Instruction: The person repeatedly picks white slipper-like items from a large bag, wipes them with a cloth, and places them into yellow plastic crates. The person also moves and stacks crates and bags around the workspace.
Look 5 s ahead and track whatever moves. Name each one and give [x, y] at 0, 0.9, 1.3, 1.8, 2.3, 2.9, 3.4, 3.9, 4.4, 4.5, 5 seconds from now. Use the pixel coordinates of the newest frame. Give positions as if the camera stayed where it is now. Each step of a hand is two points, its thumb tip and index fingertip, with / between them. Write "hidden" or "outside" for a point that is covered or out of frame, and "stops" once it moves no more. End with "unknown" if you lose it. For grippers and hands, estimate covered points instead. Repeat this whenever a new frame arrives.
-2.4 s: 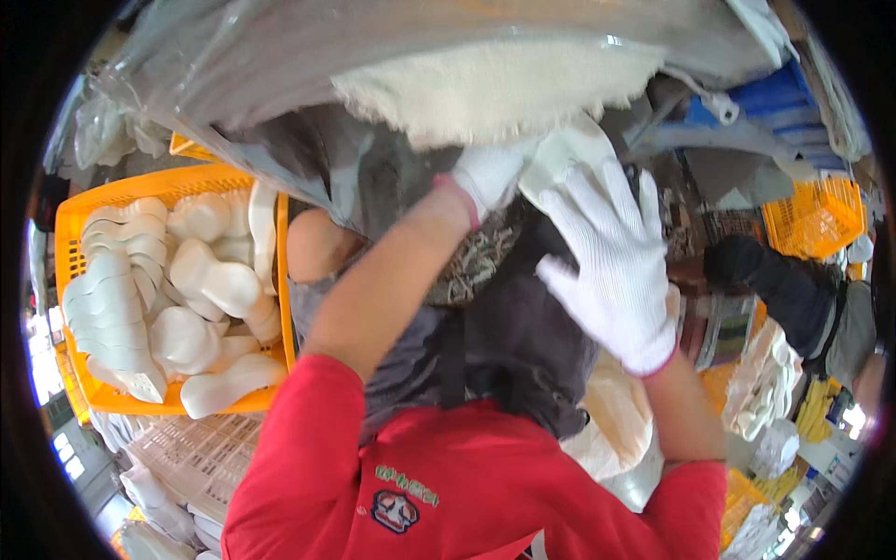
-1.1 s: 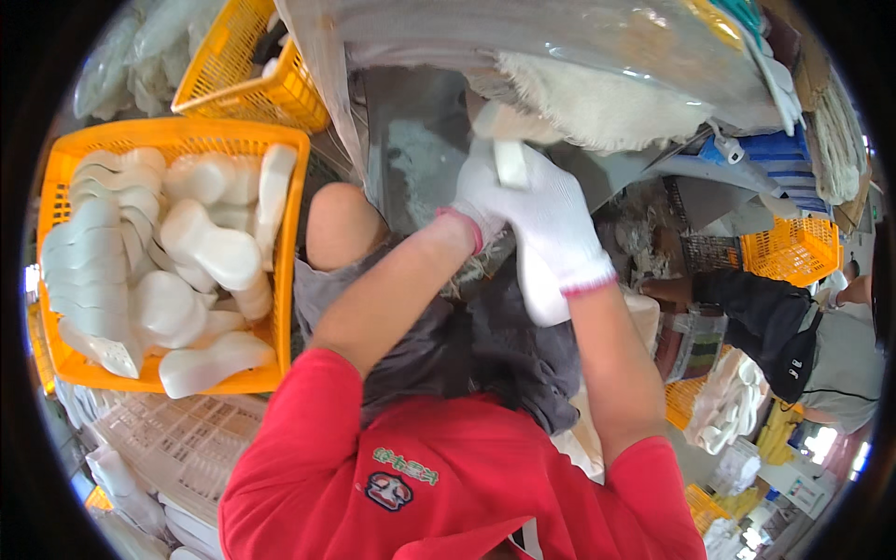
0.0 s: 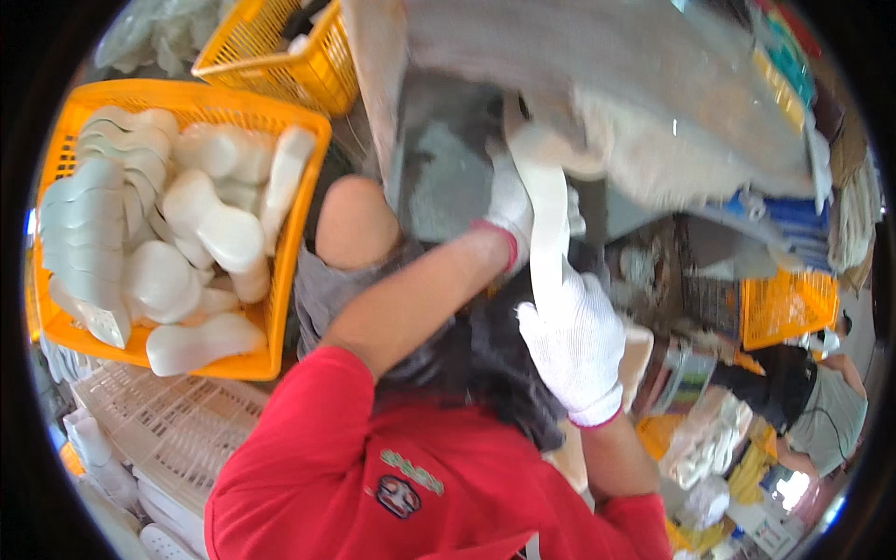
white shoe sole: [546, 224] [540, 202] [548, 204] [525, 217] [604, 393] hidden hidden hidden hidden hidden hidden
white shoe sole: [284, 182] [284, 182] [284, 182] [284, 182] [293, 165] [395, 256] [617, 191] [601, 244] [537, 195] [534, 227] [542, 235]
left hand: [505, 133]/[559, 169] [489, 120]/[521, 122] [540, 157]/[530, 135] [488, 148]/[507, 138] [315, 163]/[286, 153] [288, 253]/[307, 219] [590, 156]/[582, 140] [609, 203]/[608, 185] [516, 186]/[485, 162] [544, 207]/[526, 185] [537, 155]/[579, 177]
right hand: [529, 289]/[542, 198] [547, 241]/[552, 201] [531, 263]/[549, 222] [526, 246]/[530, 197] [602, 405]/[608, 390] [544, 354]/[563, 311] [652, 226]/[657, 198] [616, 229]/[638, 196] [609, 180]/[623, 167] [610, 171]/[622, 163] [555, 273]/[558, 244]

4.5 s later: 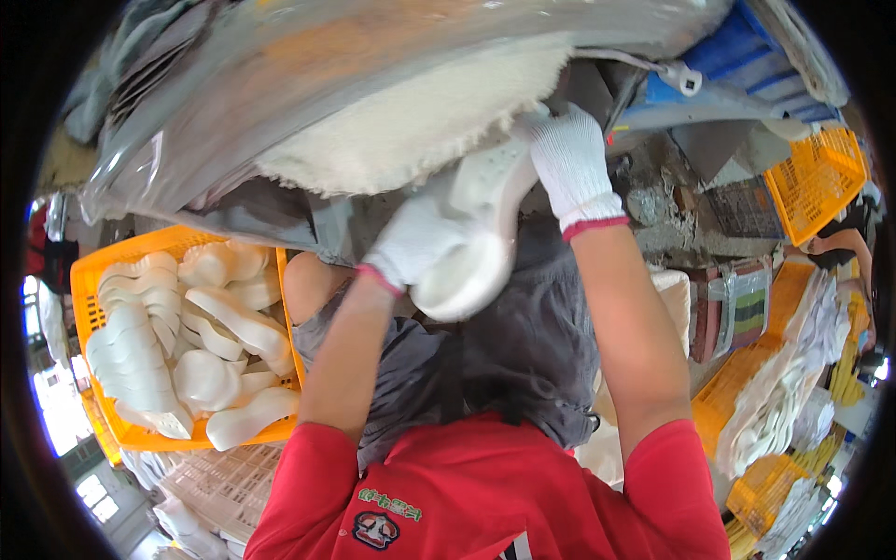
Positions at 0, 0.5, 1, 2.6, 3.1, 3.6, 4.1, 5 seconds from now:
white shoe sole: [480, 224] [458, 239] [442, 185] [495, 261] [648, 268] hidden hidden hidden
white shoe sole: [241, 325] [241, 325] [241, 325] [241, 325] [241, 325] [435, 314] [602, 231] [522, 129]
left hand: [473, 202]/[457, 188] [432, 161]/[489, 157] [436, 174]/[435, 156] [415, 180]/[458, 161] [286, 266]/[280, 273] [419, 352]/[415, 329] [532, 172]/[539, 165] [492, 122]/[484, 127]
right hand: [510, 137]/[529, 119] [478, 272]/[463, 243] [447, 215]/[449, 198] [523, 332]/[526, 296] [636, 302]/[650, 283] [537, 314]/[526, 292] [578, 285]/[611, 235] [538, 164]/[569, 130]

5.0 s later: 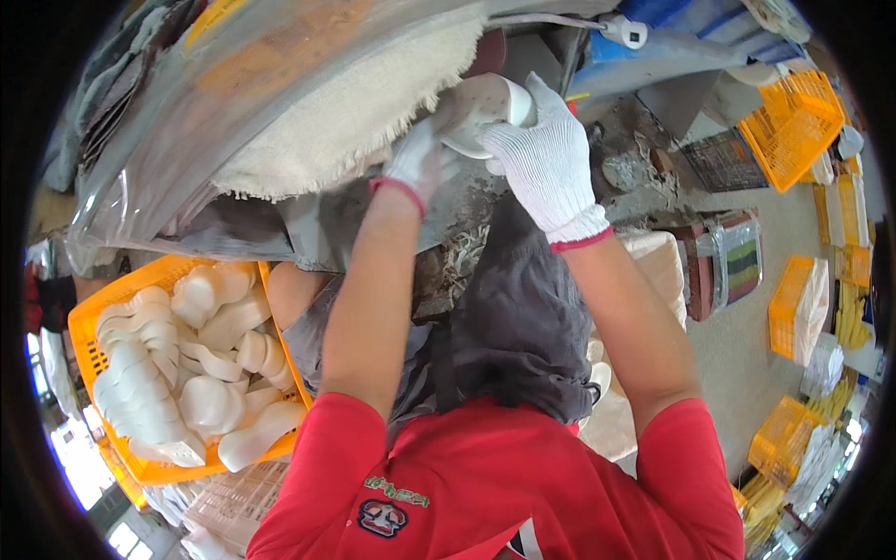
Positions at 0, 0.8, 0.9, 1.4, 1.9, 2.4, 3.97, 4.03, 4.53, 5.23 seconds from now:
white shoe sole: [483, 112] [444, 210] [426, 183] [420, 174] [460, 234] [440, 179] hidden hidden hidden hidden
white shoe sole: [210, 287] [210, 287] [210, 287] [210, 287] [210, 287] [210, 287] [307, 347] [397, 306] [544, 148] [528, 130]
left hand: [449, 108]/[444, 115] [371, 156]/[444, 143] [362, 151]/[413, 136] [411, 166]/[425, 157] [379, 159]/[448, 153] [375, 176]/[430, 154] [215, 378]/[210, 323] [233, 354]/[252, 301] [512, 151]/[504, 127] [485, 110]/[485, 111]
right hand: [498, 141]/[525, 103] [442, 251]/[404, 218] [408, 226]/[392, 194] [394, 224]/[393, 183] [405, 298]/[406, 238] [387, 255]/[379, 190] [502, 323]/[495, 279] [487, 310]/[472, 290] [541, 200]/[541, 151] [499, 173]/[566, 102]

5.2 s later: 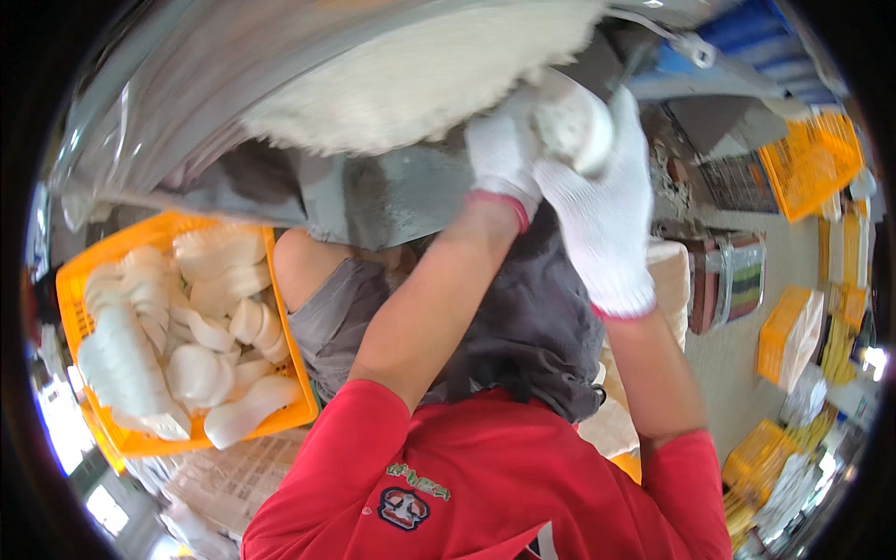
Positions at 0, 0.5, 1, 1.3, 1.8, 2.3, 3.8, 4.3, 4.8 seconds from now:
white shoe sole: [567, 123] [532, 200] [435, 172] [459, 166] [451, 187] [453, 153] [495, 198] hidden hidden
stack of white shoe soles: [123, 367] [123, 367] [123, 367] [123, 367] [123, 367] [123, 367] [123, 367] [126, 352] [203, 295]
white perforated shoe sole: [154, 423] [154, 423] [154, 423] [154, 423] [154, 423] [154, 423] [154, 423] [134, 421] [142, 384]
left hand: [531, 95]/[526, 97] [517, 135]/[492, 109] [385, 113]/[446, 106] [429, 124]/[466, 125] [384, 95]/[428, 85] [417, 108]/[457, 104] [421, 154]/[458, 154] [86, 377]/[98, 390] [221, 270]/[190, 256]
right hand: [549, 163]/[623, 103] [513, 104]/[534, 81] [446, 214]/[430, 164] [459, 199]/[459, 163] [391, 218]/[383, 166] [445, 206]/[458, 170] [546, 244]/[539, 208] [620, 271]/[617, 252] [613, 270]/[613, 252]

